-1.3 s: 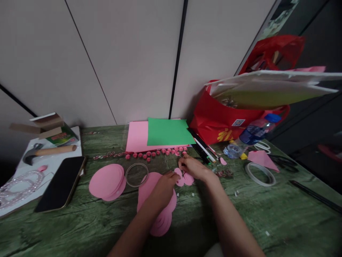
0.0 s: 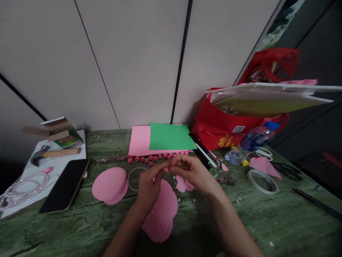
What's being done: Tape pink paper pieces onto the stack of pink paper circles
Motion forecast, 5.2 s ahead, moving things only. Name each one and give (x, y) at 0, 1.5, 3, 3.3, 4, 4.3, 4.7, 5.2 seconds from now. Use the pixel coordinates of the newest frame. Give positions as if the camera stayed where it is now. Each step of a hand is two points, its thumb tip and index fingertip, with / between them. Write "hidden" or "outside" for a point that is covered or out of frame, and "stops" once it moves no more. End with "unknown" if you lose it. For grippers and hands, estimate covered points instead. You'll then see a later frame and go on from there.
small rolled pink paper rose: (167, 168) (170, 172) (166, 168) (165, 168) (164, 169) (157, 165) (158, 165) (163, 170)
left hand: (164, 170)/(172, 165) (168, 173)/(176, 168) (163, 169)/(168, 164) (164, 169)/(168, 164) (164, 170)/(170, 165) (155, 168)/(162, 162) (161, 166)/(163, 164) (167, 169)/(168, 168)
right hand: (170, 169)/(173, 168) (171, 173)/(174, 169) (169, 168)/(167, 168) (168, 167)/(169, 171) (165, 166)/(167, 174) (159, 172)/(152, 169) (165, 168)/(163, 160) (166, 166)/(162, 166)

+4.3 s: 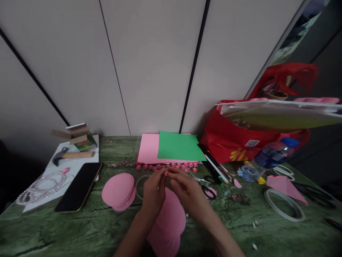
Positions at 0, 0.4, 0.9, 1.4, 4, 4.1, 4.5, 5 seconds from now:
small rolled pink paper rose: (167, 173) (168, 174) (172, 179) hidden (132, 168) stops
left hand: (165, 176)/(172, 171) (172, 175)/(173, 173) (177, 179)/(177, 178) (172, 176)/(173, 177) (151, 183)/(152, 185) (151, 180)/(153, 184) (158, 174)/(155, 182) (163, 179)/(164, 184)
right hand: (169, 180)/(162, 177) (176, 177)/(173, 169) (175, 175)/(171, 175) (173, 179)/(169, 177) unknown

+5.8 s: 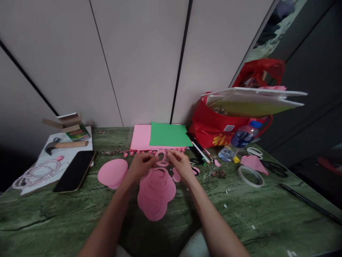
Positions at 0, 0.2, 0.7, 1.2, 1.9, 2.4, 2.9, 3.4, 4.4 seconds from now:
spiral-cut pink paper circle: (161, 166) (159, 159) (154, 155) (163, 171) (156, 172) (158, 168) stops
left hand: (159, 158)/(157, 166) (150, 149)/(151, 155) (143, 146)/(145, 149) (166, 166)/(170, 157) (160, 160)/(160, 149) (159, 157)/(159, 159) (156, 154)/(156, 160) (158, 157)/(158, 159) (160, 156)/(158, 158)
right hand: (167, 154)/(164, 153) (169, 154)/(165, 153) (159, 167)/(161, 158) (171, 156)/(169, 153) (161, 157)/(162, 164) (162, 155)/(161, 159) (168, 149)/(165, 153) (159, 156)/(157, 157) (162, 157)/(160, 157)

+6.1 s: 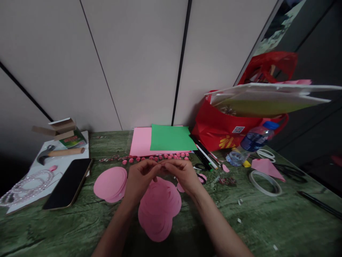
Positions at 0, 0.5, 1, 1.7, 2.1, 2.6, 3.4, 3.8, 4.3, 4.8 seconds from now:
spiral-cut pink paper circle: (160, 182) (160, 182) (159, 182) (159, 182) (160, 183) (161, 185) (160, 197) (159, 186) stops
left hand: (161, 166)/(161, 168) (162, 166)/(162, 169) (159, 165)/(160, 168) (160, 165)/(160, 169) (162, 167)/(163, 171) (162, 172)/(164, 179) (167, 185)/(164, 194) (162, 169)/(160, 180) (162, 167)/(160, 178) (163, 172)/(167, 170)
right hand: (165, 164)/(161, 163) (164, 168)/(165, 167) (164, 170)/(163, 158) (164, 167)/(165, 157) (163, 171)/(165, 159) (160, 179)/(162, 162) (156, 199)/(155, 168) (161, 175)/(159, 169) (161, 175)/(161, 169) (164, 168)/(158, 167)

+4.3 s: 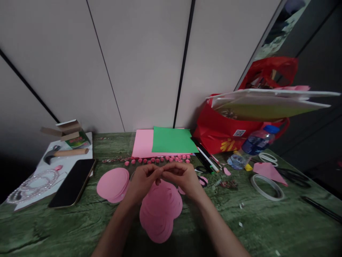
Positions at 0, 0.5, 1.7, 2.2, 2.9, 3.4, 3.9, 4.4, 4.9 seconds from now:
left hand: (163, 169)/(161, 179) (165, 173)/(168, 171) (162, 166)/(163, 170) (163, 166)/(164, 169) (164, 167)/(165, 170) (170, 173)/(168, 169) (169, 174)/(166, 171) (170, 175)/(167, 172) (166, 168)/(163, 171)
right hand: (162, 176)/(163, 171) (166, 169)/(160, 168) (168, 166)/(170, 165) (169, 165)/(169, 164) (170, 165)/(170, 165) (167, 168)/(170, 166) (165, 169)/(169, 170) (166, 169)/(169, 172) (168, 161)/(164, 164)

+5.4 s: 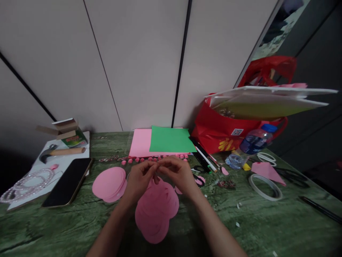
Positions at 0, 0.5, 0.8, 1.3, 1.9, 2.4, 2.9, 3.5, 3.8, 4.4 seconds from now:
left hand: (159, 165)/(160, 171) (159, 168)/(156, 177) (159, 167)/(156, 176) (160, 167)/(160, 170) (160, 166)/(160, 170) (158, 165)/(158, 165) (159, 167)/(163, 161) (161, 165)/(163, 174) (162, 165)/(164, 173) (160, 165)/(162, 177)
right hand: (159, 169)/(157, 164) (160, 169)/(156, 167) (160, 169)/(157, 169) (161, 168)/(162, 165) (165, 168)/(167, 163) (169, 163)/(169, 161) (171, 161)/(171, 158) (166, 163)/(169, 161) (167, 162)/(167, 160) (166, 166)/(168, 163)

